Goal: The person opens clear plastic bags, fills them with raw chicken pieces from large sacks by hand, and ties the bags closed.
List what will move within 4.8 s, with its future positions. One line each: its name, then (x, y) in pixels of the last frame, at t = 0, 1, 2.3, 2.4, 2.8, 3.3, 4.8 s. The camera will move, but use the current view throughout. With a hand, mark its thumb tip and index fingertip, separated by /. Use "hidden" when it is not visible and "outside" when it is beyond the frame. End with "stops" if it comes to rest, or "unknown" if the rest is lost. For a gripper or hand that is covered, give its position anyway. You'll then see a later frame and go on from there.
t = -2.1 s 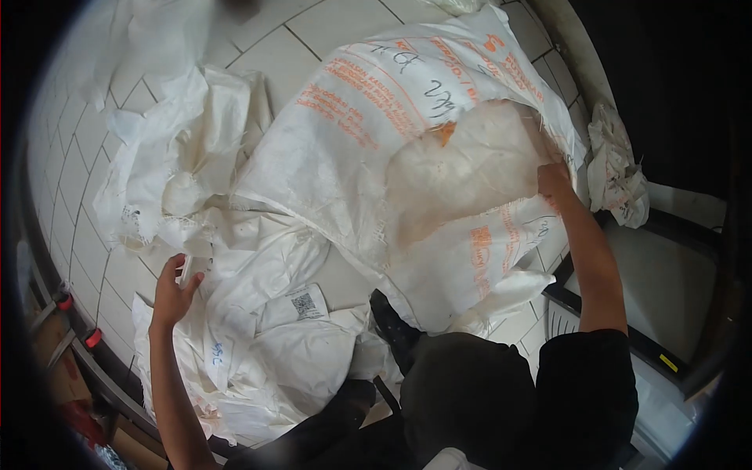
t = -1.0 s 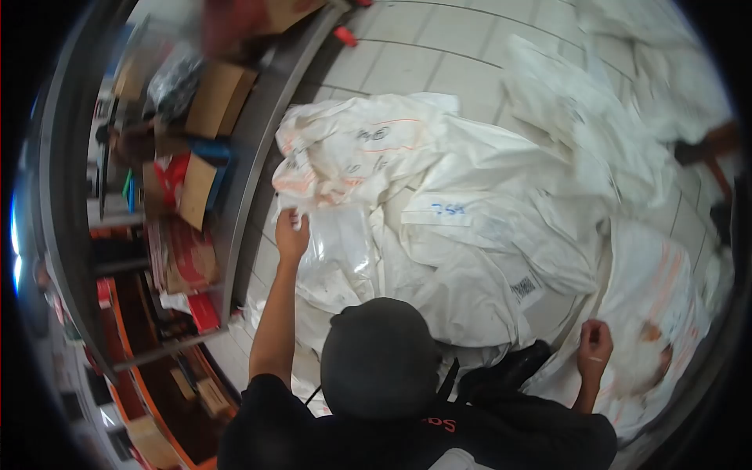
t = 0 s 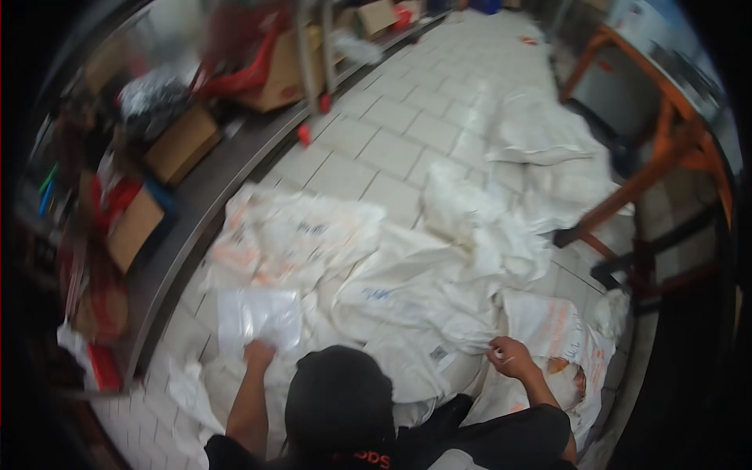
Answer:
clear plastic bag: (260, 321) (266, 315) (258, 265) (255, 263) (264, 252) (258, 220) (592, 215)
clear plastic bag: hidden hidden hidden hidden hidden (277, 281) (407, 364)
left hand: (276, 350)/(264, 348) (260, 318)/(248, 325) (193, 192)/(174, 200) (164, 159)/(148, 177) (176, 133)/(174, 136) (133, 48)/(134, 51) (630, 195)/(615, 165)
right hand: (490, 353)/(493, 346) (519, 336)/(523, 328) (545, 317)/(546, 311) (555, 313)/(554, 308) (558, 315)/(559, 309) (568, 310)/(567, 305) (663, 182)/(661, 195)

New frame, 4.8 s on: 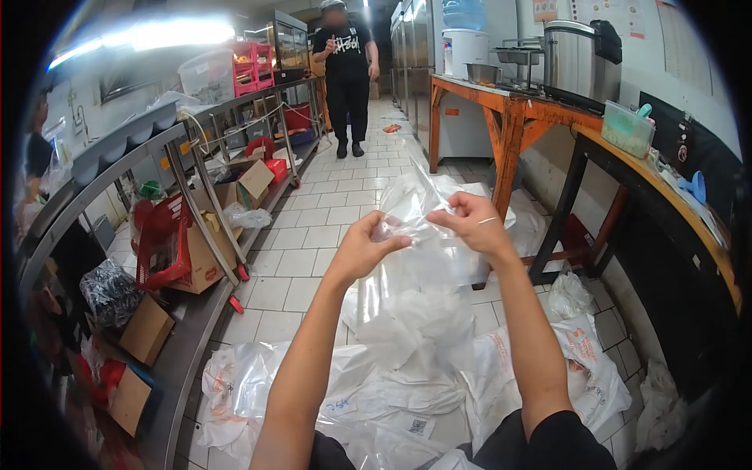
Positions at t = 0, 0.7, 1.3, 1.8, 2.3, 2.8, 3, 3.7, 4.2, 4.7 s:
clear plastic bag: (414, 270) (408, 258) (426, 291) (388, 323) (411, 290) (409, 280) (408, 273) (403, 283) (417, 290) (415, 258)
left hand: (411, 245)/(398, 232) (382, 234)/(373, 223) (393, 254)/(394, 250) (400, 270)/(390, 257) (399, 239)/(384, 229) (352, 253)/(343, 248) (339, 259)/(333, 255) (352, 270)/(342, 268) (362, 291)/(356, 275) (331, 259)/(322, 253)
right hand: (432, 214)/(449, 218) (419, 229)/(432, 226) (435, 195)/(473, 141) (466, 197)/(543, 106) (401, 256)/(417, 250) (453, 241)/(458, 241) (470, 248)/(476, 243) (453, 262)/(461, 254) (477, 262)/(481, 256) (488, 245)/(495, 237)

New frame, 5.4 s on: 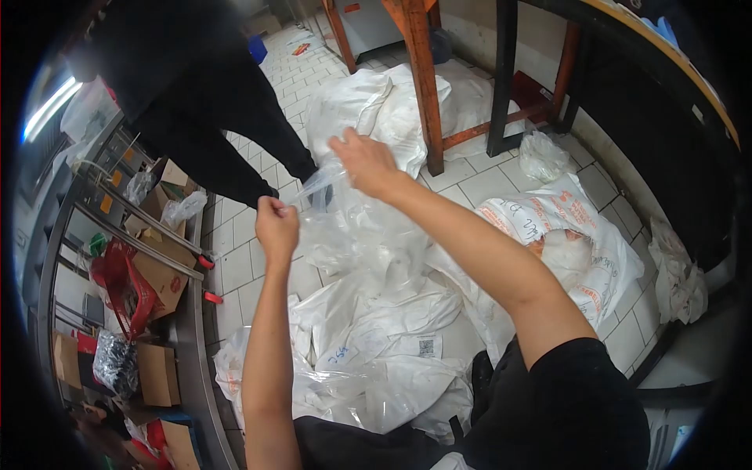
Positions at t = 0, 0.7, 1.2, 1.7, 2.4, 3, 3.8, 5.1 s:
clear plastic bag: (353, 229) (362, 233) (329, 237) (341, 218) (390, 248) (405, 264) (405, 283) (405, 306)
white woven sack with orange print: (541, 258) (541, 258) (541, 258) (541, 258) (541, 258) (532, 274) (522, 255) (522, 255)
raw chicken piece: hidden hidden hidden hidden hidden (573, 324) (546, 299) (402, 312)
left hand: (288, 209)/(279, 208) (308, 235)/(298, 236) (262, 216)/(270, 229) (242, 228)/(239, 212) (328, 246)/(323, 220) (358, 243)/(355, 219) (365, 279)/(352, 242) (390, 305)/(383, 260)
right hand: (352, 163)/(341, 146) (385, 176)/(406, 171) (379, 216)/(371, 206) (399, 189)/(386, 180) (514, 239)/(507, 243) (571, 321)/(570, 329) (549, 313)/(541, 297) (409, 314)/(412, 297)

